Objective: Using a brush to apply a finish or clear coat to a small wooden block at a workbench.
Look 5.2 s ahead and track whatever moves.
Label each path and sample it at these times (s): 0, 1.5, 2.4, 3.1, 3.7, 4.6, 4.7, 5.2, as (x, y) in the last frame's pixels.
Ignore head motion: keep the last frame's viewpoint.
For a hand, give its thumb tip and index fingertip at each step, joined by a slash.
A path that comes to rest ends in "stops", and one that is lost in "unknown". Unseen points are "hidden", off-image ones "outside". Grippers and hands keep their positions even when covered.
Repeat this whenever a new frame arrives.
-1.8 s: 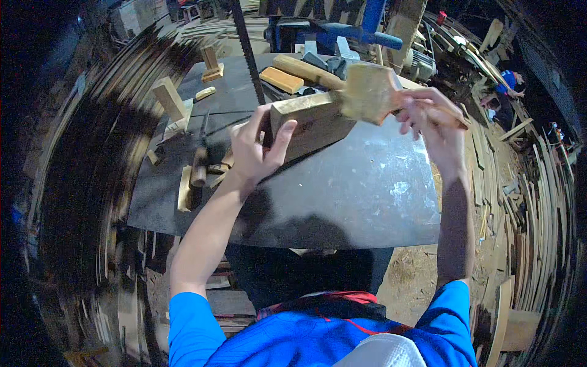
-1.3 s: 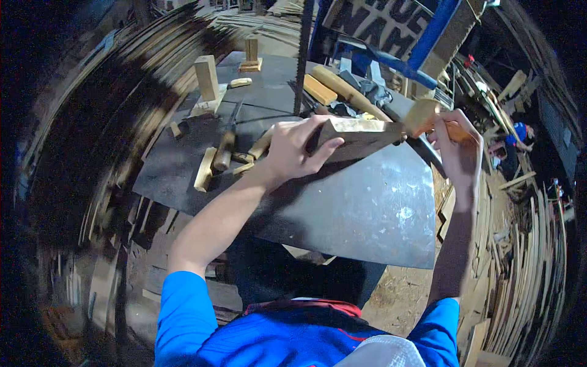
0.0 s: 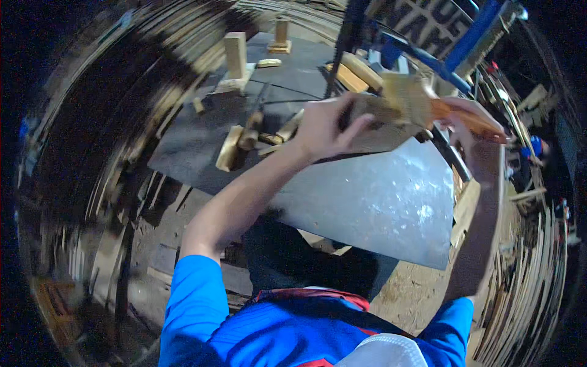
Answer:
wide paintbrush with orange handle: (431, 107) (413, 147) (397, 150) (429, 143) (420, 153) (435, 144) (409, 147) (423, 143)
wooden block with square mortise: (378, 127) (384, 128) (389, 129) (380, 132) (391, 134) (389, 130) stops
left hand: (375, 122)/(361, 102) (367, 111)/(357, 101) (364, 107)/(372, 98) (374, 120)/(378, 107) (371, 118)/(375, 105) (365, 116)/(368, 101) (363, 114)/(365, 101) (362, 111)/(365, 98)
right hand: (449, 118)/(445, 107) (416, 161)/(416, 151) (412, 161)/(410, 151) (434, 159)/(432, 151) (415, 166)/(416, 160) (432, 154)/(435, 147) (411, 164)/(416, 155) (421, 155)/(426, 147)

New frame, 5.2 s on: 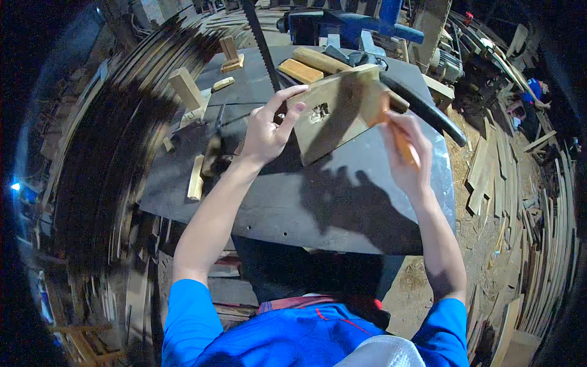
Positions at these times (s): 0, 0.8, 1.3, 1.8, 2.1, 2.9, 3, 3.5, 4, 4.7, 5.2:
wide paintbrush with orange handle: (383, 114) (363, 124) (407, 110) (405, 111) (322, 164) (213, 159) (224, 149) (348, 136) (364, 141) (368, 128) (386, 113)
left hand: (301, 104)/(302, 88) (302, 108)/(303, 91) (310, 110)/(310, 91) (313, 108)/(312, 90) (315, 109)/(313, 90) (320, 109)/(315, 88) (320, 108)/(317, 88) (290, 97)/(302, 86) (309, 104)/(310, 90) (299, 103)/(303, 90) (304, 106)/(308, 92)
right hand: (386, 129)/(389, 117) (375, 139)/(371, 128) (409, 120)/(408, 113) (418, 118)/(412, 113) (343, 177)/(337, 160) (237, 195)/(219, 174) (251, 193)/(233, 171) (378, 136)/(366, 135) (391, 140)/(374, 141) (383, 141)/(370, 133) (400, 122)/(389, 110)

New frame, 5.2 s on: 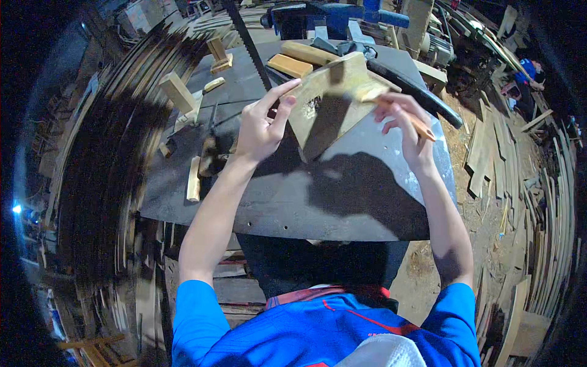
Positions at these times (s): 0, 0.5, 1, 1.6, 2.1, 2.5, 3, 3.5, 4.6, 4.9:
wide paintbrush with orange handle: (378, 99) (386, 99) (381, 102) (364, 120) (353, 133) (356, 133) (382, 91) (361, 117) (352, 138) (386, 99)
left hand: (295, 98)/(298, 84) (302, 102)/(307, 85) (295, 99)/(298, 84) (300, 104)/(305, 84) (300, 104)/(303, 84) (323, 139)/(308, 82) (321, 133)/(307, 86) (316, 121)/(308, 83) (303, 103)/(306, 84) (305, 104)/(309, 84)
right hand: (393, 107)/(381, 96) (408, 104)/(393, 100) (402, 104)/(390, 103) (374, 132)/(361, 126) (367, 144)/(356, 138) (376, 129)/(360, 130) (384, 117)/(375, 102) (378, 130)/(369, 119) (363, 149)/(354, 144) (386, 118)/(383, 105)

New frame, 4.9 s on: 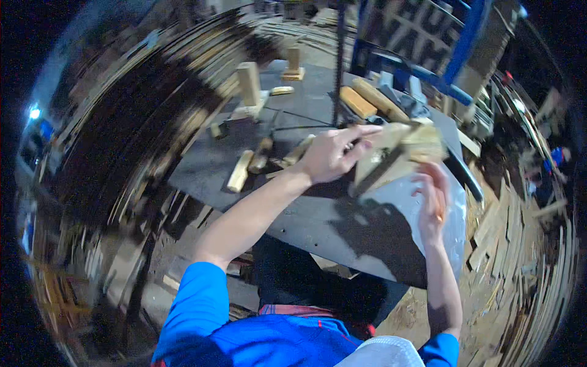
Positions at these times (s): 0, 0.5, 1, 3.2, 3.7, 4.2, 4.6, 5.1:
wide paintbrush with orange handle: (427, 159) (429, 158) (433, 161) (392, 220) (392, 220) (392, 220) (413, 198) (425, 149)
wooden block with square mortise: (390, 155) (383, 151) (386, 154) hidden (371, 179) (380, 153) (383, 150) (386, 159)
left hand: (366, 143)/(373, 127) (357, 139)/(361, 122) (363, 142)/(368, 126) unknown
right hand: (425, 176)/(425, 164) (429, 169)/(425, 160) (433, 172)/(427, 163) outside/(372, 356) (364, 334)/(377, 314) (408, 250)/(394, 234) (421, 211)/(419, 199) (437, 163)/(438, 155)

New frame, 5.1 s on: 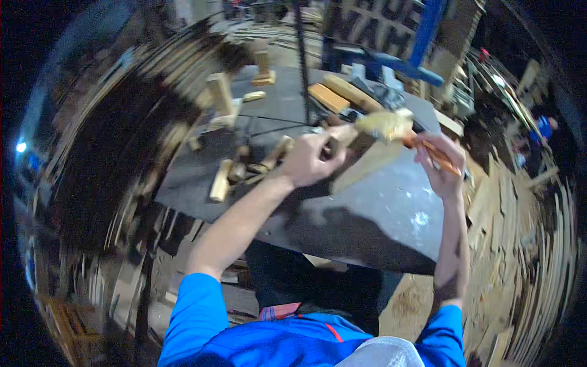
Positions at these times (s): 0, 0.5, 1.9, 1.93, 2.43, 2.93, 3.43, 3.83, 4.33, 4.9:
wide paintbrush with orange handle: (405, 138) (413, 151) (368, 171) (364, 175) (411, 147) (429, 136) (424, 145) (388, 164) (401, 158) (427, 140)
wooden block with square mortise: (367, 151) (377, 155) (380, 146) (379, 145) (363, 151) (371, 150) stops
left hand: (349, 153)/(349, 128) (357, 163)/(355, 143) (348, 160)/(352, 132) (348, 160)/(350, 132) (348, 155)/(342, 137) (354, 159)/(350, 135) (355, 162)/(350, 137) (351, 166)/(348, 142) (353, 165)/(351, 143) (359, 168)/(353, 137)
right hand: (419, 150)/(418, 141) (425, 163)/(423, 155) (383, 186)/(381, 187) (385, 185)/(383, 186) (413, 158)/(415, 152) (433, 149)/(434, 143) (438, 157)/(434, 151) (411, 176)/(403, 169) (416, 173)/(412, 166) (441, 148)/(438, 149)

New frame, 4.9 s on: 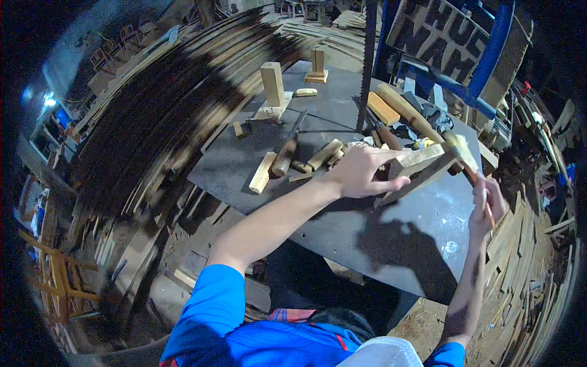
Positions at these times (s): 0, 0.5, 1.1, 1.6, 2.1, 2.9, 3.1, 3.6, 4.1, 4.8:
wide paintbrush with orange handle: (470, 169) (468, 167) (470, 167) (466, 176) (443, 181) (472, 173) (445, 182) (458, 166) (439, 183) (461, 179)
wooden block with square mortise: (419, 172) (417, 170) (423, 171) (418, 168) (418, 167) (419, 171) (421, 165) (417, 169) (419, 165) (410, 161)
left hand: (403, 185)/(401, 152) (403, 181)/(399, 149) (405, 187)/(402, 158) (403, 184)/(401, 157) (395, 182)/(396, 157) (410, 182)/(407, 155) (411, 181)/(410, 155) (412, 178)/(410, 150) (404, 179)/(404, 154) (391, 156)/(386, 143)
right hand: (482, 180)/(479, 180) (478, 187)/(472, 183) (479, 183)/(477, 176) (474, 190)/(471, 184) (456, 199)/(456, 191) (483, 186)/(478, 181) (453, 201)/(451, 188) (466, 186)/(464, 176) (450, 196)/(449, 186) (467, 186)/(464, 184)

